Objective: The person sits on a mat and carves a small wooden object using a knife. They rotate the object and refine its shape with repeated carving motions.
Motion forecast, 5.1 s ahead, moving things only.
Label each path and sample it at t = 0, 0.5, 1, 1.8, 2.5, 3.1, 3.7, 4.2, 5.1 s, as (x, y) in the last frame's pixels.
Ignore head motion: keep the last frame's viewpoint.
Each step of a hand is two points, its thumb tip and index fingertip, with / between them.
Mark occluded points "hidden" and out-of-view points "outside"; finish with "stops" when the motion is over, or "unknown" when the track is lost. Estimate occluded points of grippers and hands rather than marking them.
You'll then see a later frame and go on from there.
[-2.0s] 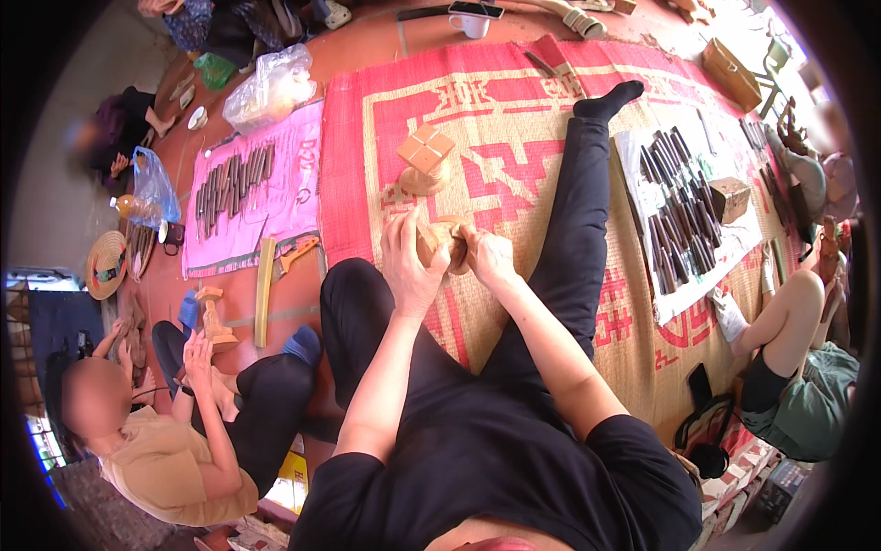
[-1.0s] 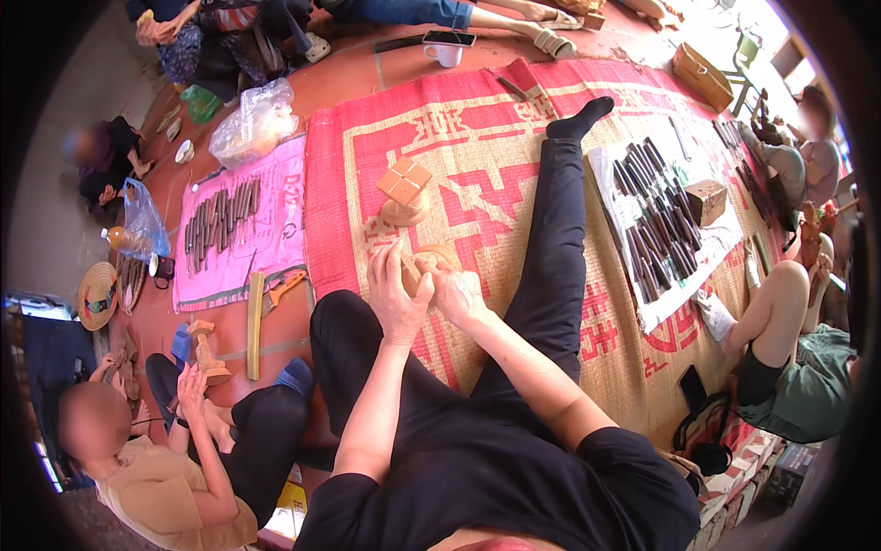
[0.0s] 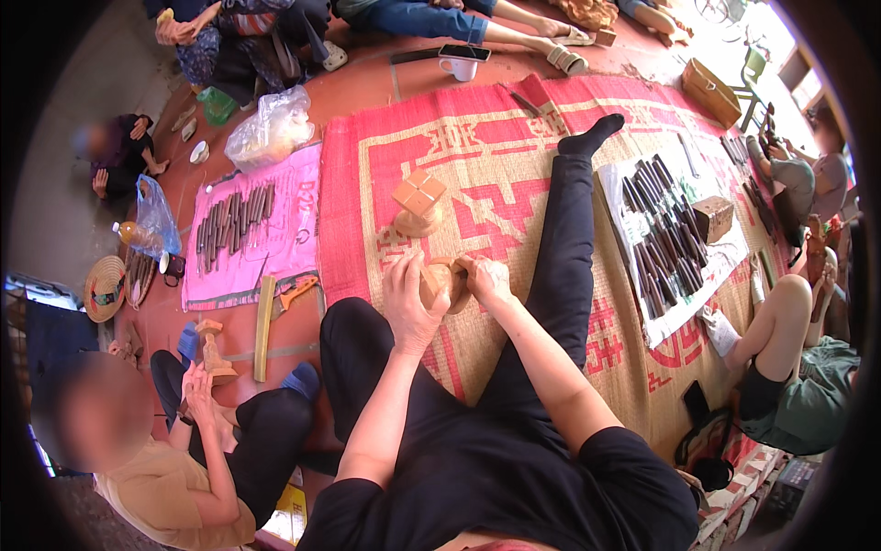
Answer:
small gray scraping blade: (458, 267) (437, 267) hidden hidden hidden (454, 279) (450, 282) (446, 284) (466, 275)
left hand: (445, 286)/(417, 254) (434, 291)/(407, 260) (441, 291)/(414, 259) (439, 290)/(411, 260) (438, 289)/(409, 259) (434, 286)/(407, 256) (436, 282)/(408, 254) (436, 282)/(408, 253) (425, 287)/(400, 257)
right hand: (462, 273)/(455, 265) (441, 277)/(431, 266) (434, 284)/(428, 273) (435, 291)/(431, 273) (450, 281)/(446, 261) (461, 293)/(460, 261) (440, 309)/(442, 271) (451, 302)/(455, 266) (482, 287)/(470, 263)

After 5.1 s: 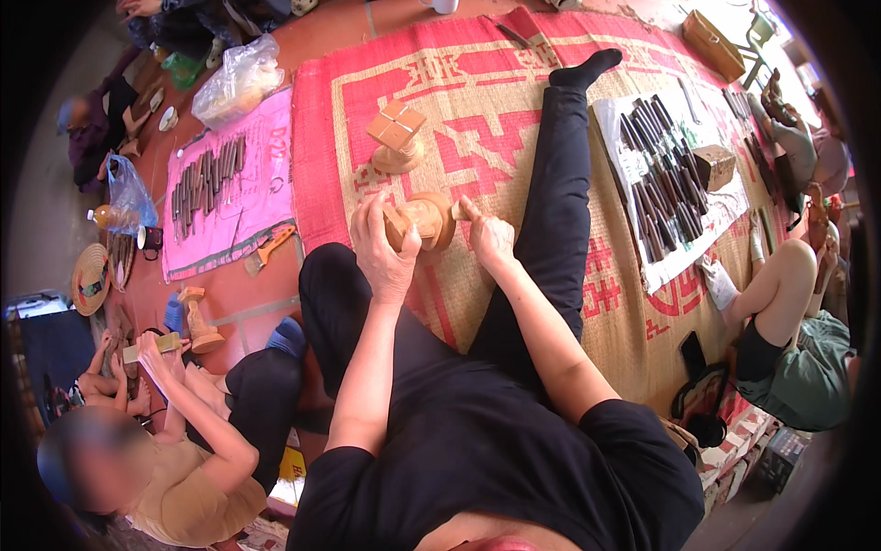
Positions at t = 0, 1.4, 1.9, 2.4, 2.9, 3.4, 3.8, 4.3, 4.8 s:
carved wooden pedestal: (420, 223) (423, 224) (416, 226) (425, 223) (441, 220) (431, 224) (424, 229) (436, 233) (437, 243)
small gray scraping blade: (457, 211) (445, 195) (445, 198) (445, 200) (467, 200) (448, 203) (430, 206) (448, 199) hidden
left hand: (411, 225)/(382, 194) (419, 226)/(390, 193) (417, 232)/(383, 200) (427, 229)/(392, 198) (443, 234)/(416, 199) (436, 239)/(410, 205) (433, 244)/(403, 210) (449, 253)/(426, 216) (453, 267)/(437, 230)
right hand: (474, 224)/(461, 198) (454, 202)/(446, 192) (453, 202)/(441, 188) (452, 206)/(444, 192) (473, 201)/(466, 193) (463, 199)/(457, 193) (448, 219)/(437, 209) (459, 200)/(451, 198) (438, 209)/(432, 202)

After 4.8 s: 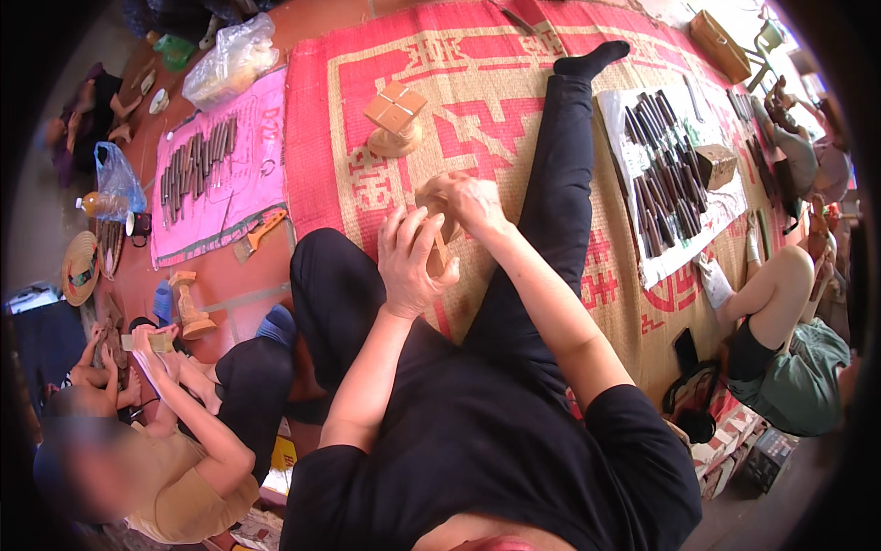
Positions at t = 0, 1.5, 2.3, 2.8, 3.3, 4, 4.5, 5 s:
carved wooden pedestal: (435, 231) (455, 253) (460, 250) (449, 238) (449, 232) stops
small gray scraping blade: hidden hidden (463, 196) (480, 152) (453, 190) (446, 188) (454, 174) (453, 170)
left hand: (451, 256)/(436, 218) (478, 288)/(496, 261) (479, 290)/(500, 266) (457, 279)/(464, 245) (459, 275)/(464, 240) (456, 273)/(457, 236) unknown
right hand: (436, 196)/(430, 188) (456, 202)/(446, 205) (475, 198)/(463, 191) (490, 164)/(482, 154) (459, 207)/(457, 197) (445, 192)/(452, 187) (452, 174)/(461, 174) (450, 171)/(459, 176)

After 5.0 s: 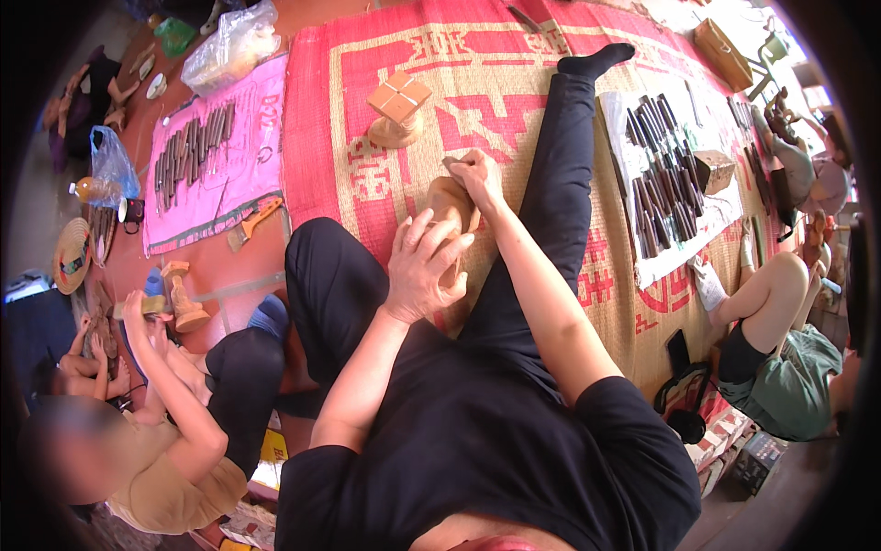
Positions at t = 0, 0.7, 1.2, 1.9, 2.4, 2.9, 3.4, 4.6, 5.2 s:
carved wooden pedestal: (449, 225) (453, 225) (441, 216) (446, 219) (444, 217) (436, 213) (430, 207) (411, 200) (418, 196)
small gray scraping blade: (452, 163) (456, 163) (436, 169) (446, 161) (440, 165) (437, 174) (437, 171) (434, 167) (460, 164)
left hand: (460, 271)/(468, 238) (462, 271)/(474, 239) (449, 263)/(454, 229) (457, 263)/(465, 230) (452, 260)/(455, 223) (443, 244)/(439, 204) (435, 232)/(424, 188) (410, 211)/(381, 173) (418, 203)/(386, 167)
right hand: (448, 163)/(457, 169) (448, 161)/(460, 166) (430, 171)/(437, 171) (437, 161)/(451, 158) (433, 166)/(447, 165) (435, 174)/(444, 175) (441, 170)/(448, 170) (435, 171)/(443, 172) (456, 166)/(458, 168)

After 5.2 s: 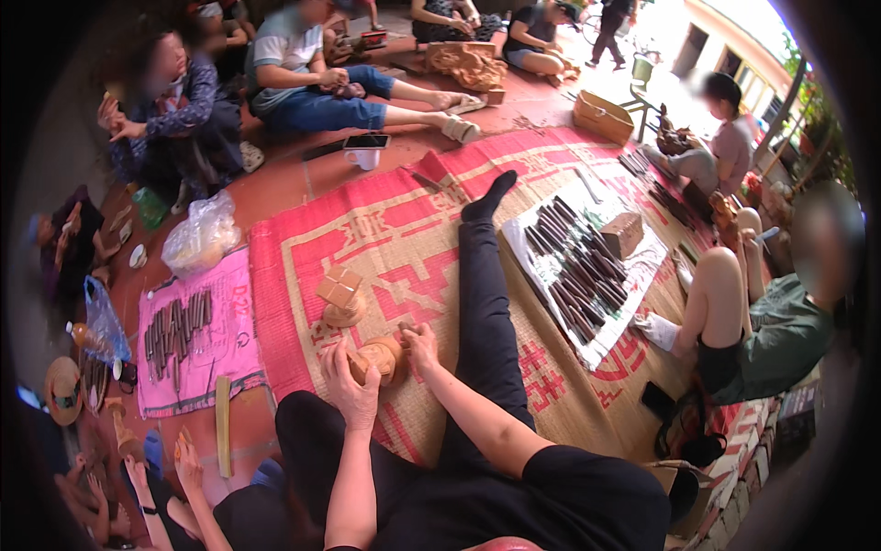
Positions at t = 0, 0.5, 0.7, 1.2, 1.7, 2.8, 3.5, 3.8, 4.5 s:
small gray scraping blade: (406, 328) (403, 330) (400, 337) (416, 326) (401, 326) (406, 321) (388, 331) (380, 330) (393, 323)
right hand: (403, 330)/(406, 331) (402, 335)/(406, 334) (397, 343)/(402, 342) (411, 329)/(415, 329) (398, 331)/(404, 331) (404, 322)/(404, 318) (391, 335)/(389, 331) (384, 334)/(385, 330) (391, 329)/(393, 322)

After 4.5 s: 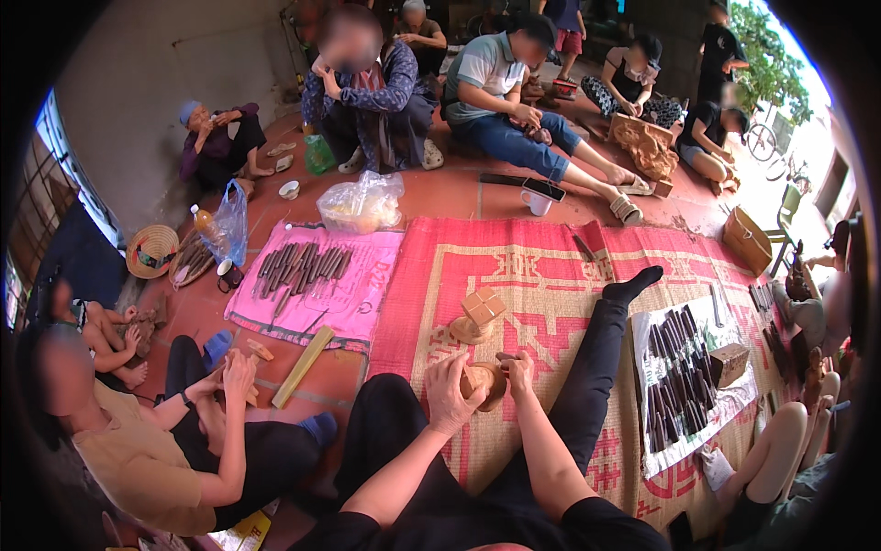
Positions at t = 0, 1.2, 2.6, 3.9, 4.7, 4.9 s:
carved wooden pedestal: (480, 384) (469, 385) (479, 387) (490, 386) (506, 391) (510, 391)
small gray scraping blade: (504, 358) (483, 357) (497, 361) (502, 354) hidden hidden
left hand: (487, 385)/(468, 356) (472, 388)/(453, 356) (482, 392)/(465, 361) (498, 399)/(484, 366) (515, 410)/(509, 380) (522, 416)/(521, 385)
right hand: (500, 362)/(504, 357) (478, 356)/(489, 359) (493, 362)/(499, 363) (503, 357)/(504, 354) stops

